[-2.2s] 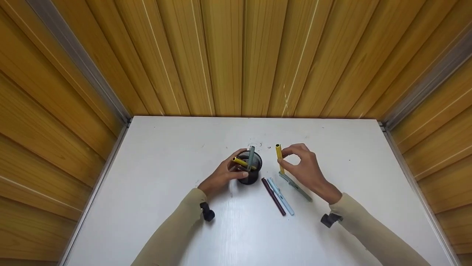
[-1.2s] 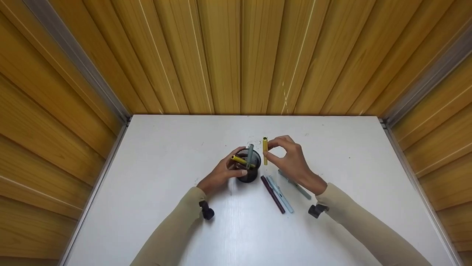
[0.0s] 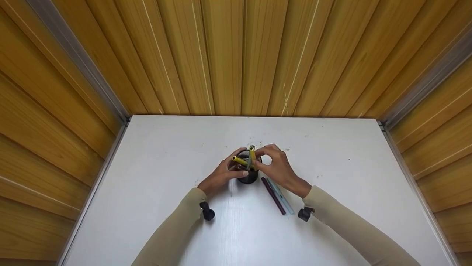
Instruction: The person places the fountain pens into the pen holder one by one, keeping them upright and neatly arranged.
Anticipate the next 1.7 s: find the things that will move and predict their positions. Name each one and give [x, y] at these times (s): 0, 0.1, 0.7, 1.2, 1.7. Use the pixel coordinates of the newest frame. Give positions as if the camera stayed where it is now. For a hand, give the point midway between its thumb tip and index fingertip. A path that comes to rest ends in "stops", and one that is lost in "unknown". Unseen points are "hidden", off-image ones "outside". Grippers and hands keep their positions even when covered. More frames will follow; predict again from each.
yellow fountain pen: [253, 157] [253, 158] [249, 169] stops
right hand: [256, 161] [256, 161] [260, 161] [269, 166] [279, 173]

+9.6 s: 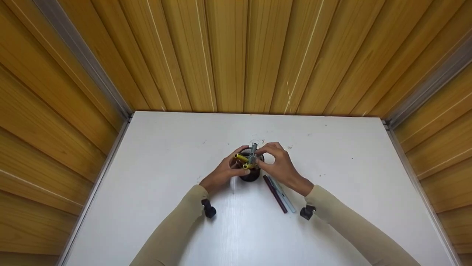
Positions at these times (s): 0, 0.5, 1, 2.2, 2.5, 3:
right hand: [259, 159] [268, 162] [273, 169] [281, 192] [283, 191] [284, 190]

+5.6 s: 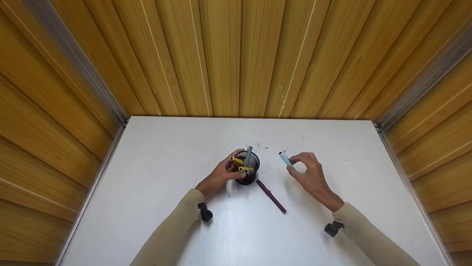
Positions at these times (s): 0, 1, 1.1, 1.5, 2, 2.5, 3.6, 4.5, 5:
light blue fountain pen: [288, 163] [285, 150] [284, 149] [276, 148] [268, 148] [257, 148] [245, 163] stops
right hand: [292, 167] [288, 152] [287, 152] [279, 151] [271, 151] [261, 151] [254, 163] [265, 176] [269, 184]

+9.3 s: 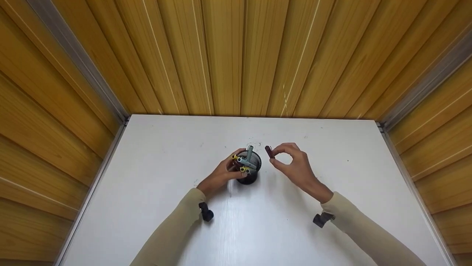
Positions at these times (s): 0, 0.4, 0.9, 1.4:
maroon fountain pen: [271, 154] [261, 153] [252, 154] [251, 159]
right hand: [274, 159] [264, 158] [255, 159] [255, 165]

